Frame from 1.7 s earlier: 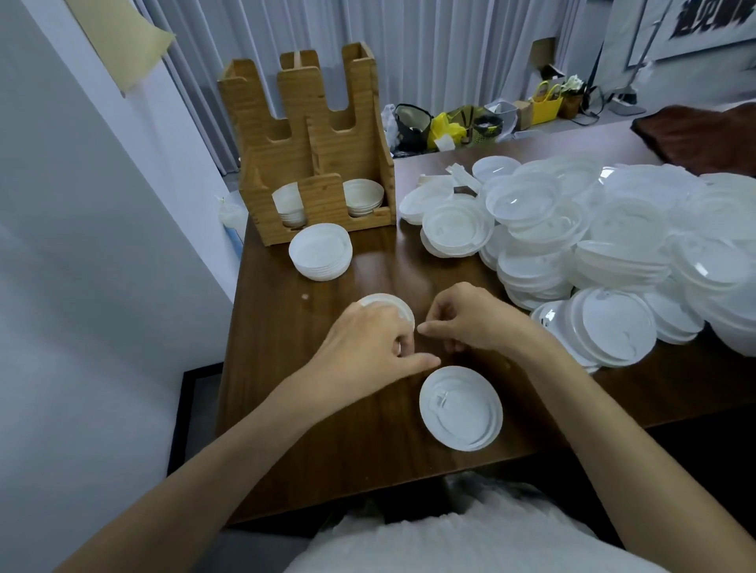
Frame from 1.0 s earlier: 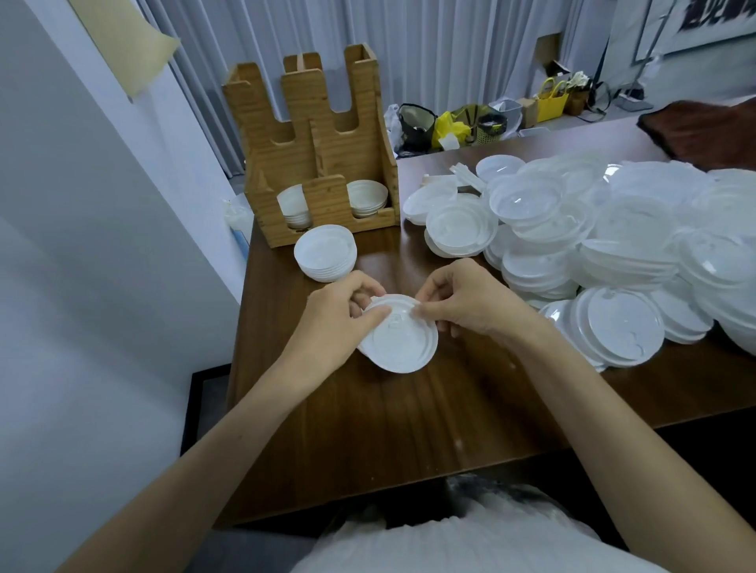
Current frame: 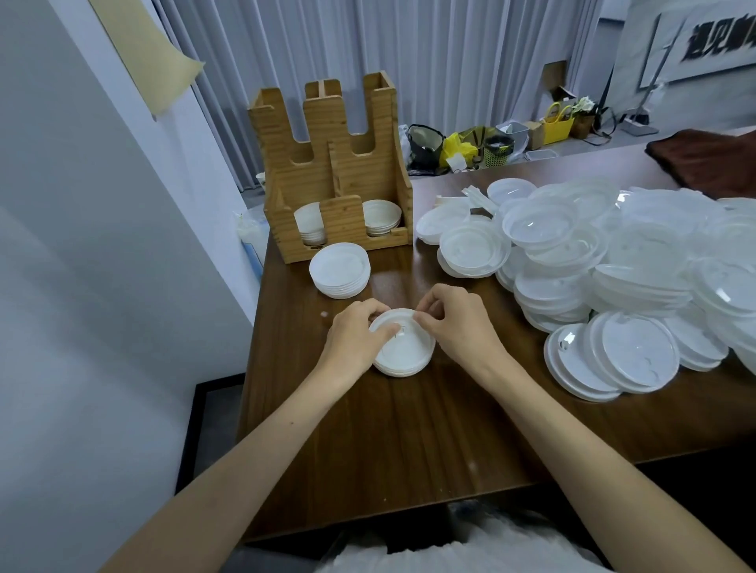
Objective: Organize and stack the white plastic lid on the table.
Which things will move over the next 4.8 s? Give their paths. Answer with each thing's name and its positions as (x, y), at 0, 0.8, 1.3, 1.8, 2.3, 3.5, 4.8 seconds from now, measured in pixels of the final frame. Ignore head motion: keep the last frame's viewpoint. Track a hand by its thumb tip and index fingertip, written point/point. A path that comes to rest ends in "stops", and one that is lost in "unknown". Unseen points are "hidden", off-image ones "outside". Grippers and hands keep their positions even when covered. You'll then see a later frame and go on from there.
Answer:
white plastic lid: (474, 243) (474, 243) (463, 234) (386, 288) (404, 326) stops
left hand: (397, 320)/(393, 309) (401, 317)/(400, 308) (413, 254)/(416, 257) (375, 269)/(382, 272) (415, 297)/(423, 294) (401, 302)/(399, 291) (393, 288)/(397, 286)
right hand: (416, 310)/(419, 311) (418, 300)/(424, 320) (450, 293)/(439, 261) (431, 310)/(426, 291) (441, 295)/(429, 300) (424, 313)/(422, 309) (445, 288)/(458, 303)

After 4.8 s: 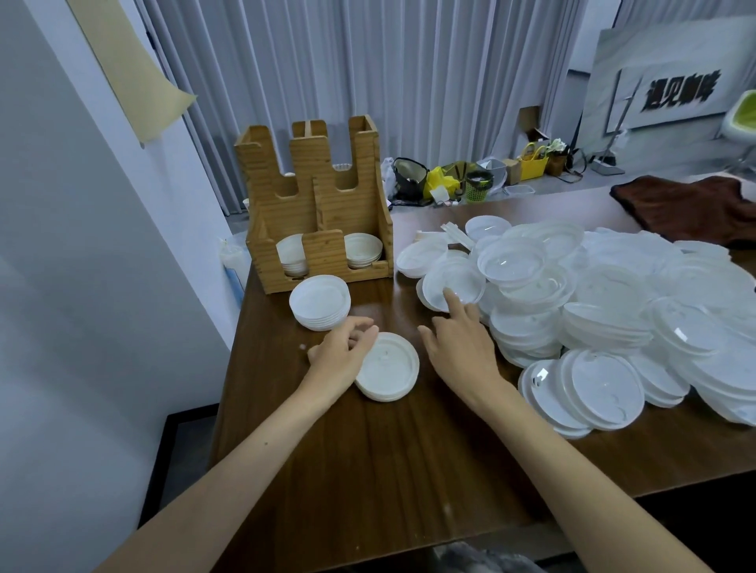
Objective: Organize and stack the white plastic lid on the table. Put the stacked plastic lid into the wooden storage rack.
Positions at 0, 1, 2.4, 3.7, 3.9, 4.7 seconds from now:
white plastic lid: (454, 282) (275, 276) (315, 293) (318, 290) (318, 292) (322, 306)
left hand: (372, 322)/(376, 320) (255, 272)/(249, 267) (299, 288)/(298, 279) (353, 308)/(317, 265) (353, 310)/(321, 272) (351, 325)/(327, 272)
right hand: (423, 323)/(436, 337) (361, 263)/(351, 278) (342, 282)/(335, 278) (338, 282)/(335, 283) (336, 276)/(335, 284) (409, 267)/(410, 257)

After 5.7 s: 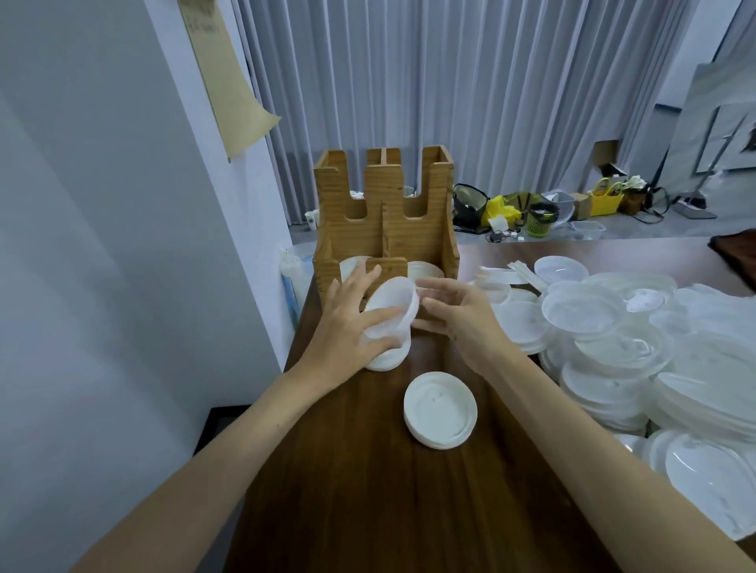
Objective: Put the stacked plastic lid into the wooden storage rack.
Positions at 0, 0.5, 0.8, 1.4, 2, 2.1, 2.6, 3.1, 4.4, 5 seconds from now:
white plastic lid: (391, 307) (381, 307) (387, 326) (386, 331) (383, 332) (383, 332) (383, 332) (383, 332) hidden hidden
white plastic lid: (582, 307) (582, 307) (582, 307) (582, 307) (582, 307) (582, 307) (586, 308) (506, 306) (384, 324) (385, 326)
left hand: (399, 335)/(402, 312) (398, 337)/(386, 298) (403, 350)/(389, 302) (410, 356)/(393, 285) (425, 347)/(413, 285) (449, 338)/(446, 290) (553, 334)/(557, 325) (459, 314)/(460, 325) (404, 344)/(381, 287) (402, 359)/(389, 286)
right hand: (421, 300)/(413, 284) (399, 291)/(392, 293) (412, 321)/(410, 325) (400, 317)/(403, 326) (446, 305)/(442, 311) (474, 305)/(466, 315) (596, 330)/(588, 316) (538, 282)/(524, 283) (410, 307)/(404, 311) (408, 318)/(400, 313)

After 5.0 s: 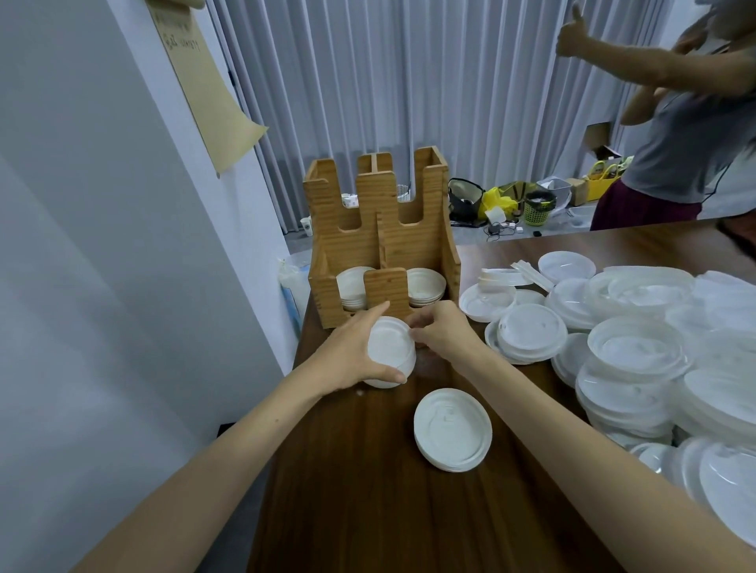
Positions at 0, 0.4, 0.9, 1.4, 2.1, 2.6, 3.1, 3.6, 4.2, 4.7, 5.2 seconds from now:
white plastic lid: (532, 327) (532, 327) (532, 325) (523, 317) (414, 317) (394, 322) (361, 317) (387, 335) stops
left hand: (408, 376)/(389, 299) (407, 370)/(392, 299) (529, 358)/(521, 322) (511, 326)/(503, 298) (398, 318)/(410, 297) (398, 307)/(387, 275) (383, 333)/(358, 276) (406, 351)/(385, 293) (413, 347)/(378, 300) (416, 346)/(380, 314) (415, 355)/(377, 318)
right hand: (412, 331)/(402, 326) (418, 315)/(418, 325) (512, 322)/(520, 310) (534, 329)/(542, 304) (420, 312)/(418, 297) (414, 317)/(406, 322) (425, 300)/(419, 314) (416, 336)/(410, 330) (416, 333)/(404, 325) (410, 322)/(408, 336) (409, 330)/(404, 333)

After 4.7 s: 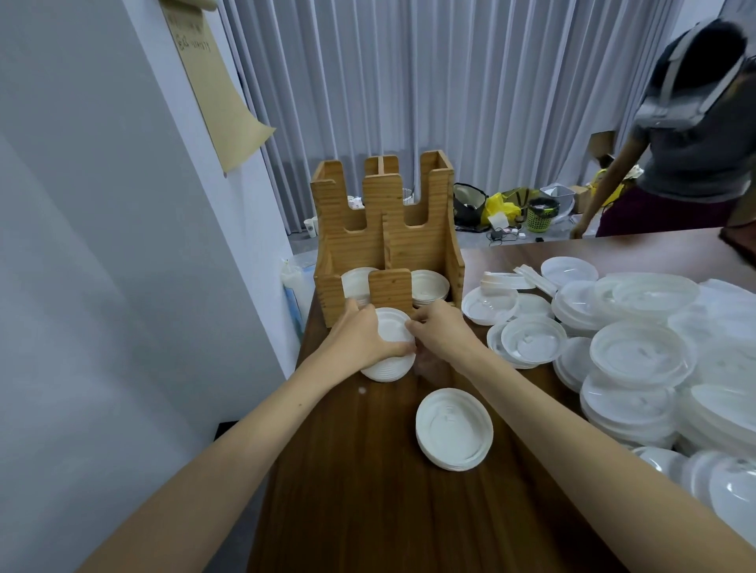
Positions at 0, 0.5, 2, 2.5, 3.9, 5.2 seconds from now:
white plastic lid: (387, 334) (386, 336) (342, 245) (338, 215) (347, 230) (352, 260)
stack of white plastic lids: (387, 347) (386, 348) (341, 256) (336, 224) (347, 238) (352, 269)
left hand: (418, 346)/(384, 314) (418, 356)/(380, 318) (330, 253)/(323, 253) (335, 217)/(331, 219) (353, 255)/(350, 230) (355, 280)/(364, 267)
right hand: (413, 323)/(411, 336) (412, 331)/(407, 334) (353, 251)/(371, 259) (341, 225)/(358, 228) (363, 293)/(358, 293) (359, 331)/(365, 315)

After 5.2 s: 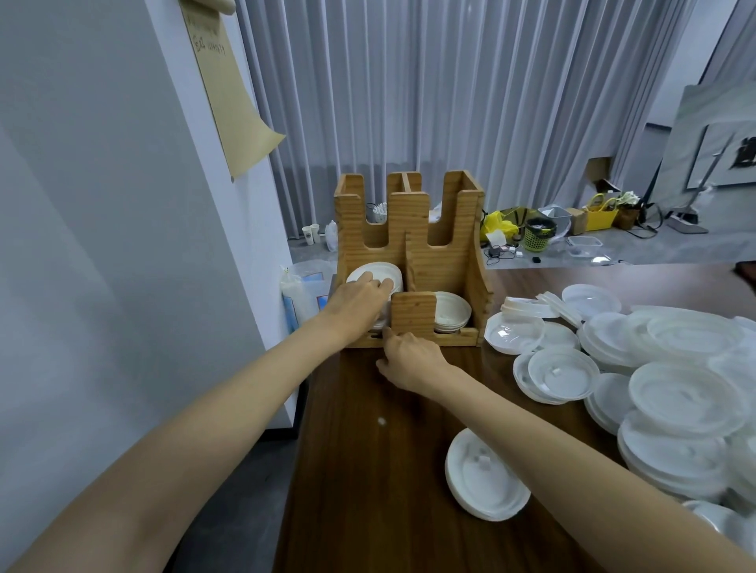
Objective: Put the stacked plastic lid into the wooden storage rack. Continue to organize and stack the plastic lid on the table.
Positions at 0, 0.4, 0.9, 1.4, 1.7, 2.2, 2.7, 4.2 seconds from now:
white plastic lid: (514, 332) (514, 332) (514, 332) (514, 332) (514, 332) (514, 332) (521, 333) (407, 382)
left hand: (375, 300)/(384, 287) (372, 300)/(382, 286) (380, 294)/(392, 275) (387, 309)/(388, 288) (369, 285)/(381, 288) (400, 309)/(413, 297) (516, 340)/(529, 325) (388, 370)/(393, 350)
right hand: (378, 355)/(383, 337) (375, 358)/(382, 330) (374, 356)/(382, 331) (374, 358)/(382, 328) (378, 355)/(383, 345) (427, 355)/(431, 351) (568, 320)/(566, 306) (536, 362)/(527, 334)

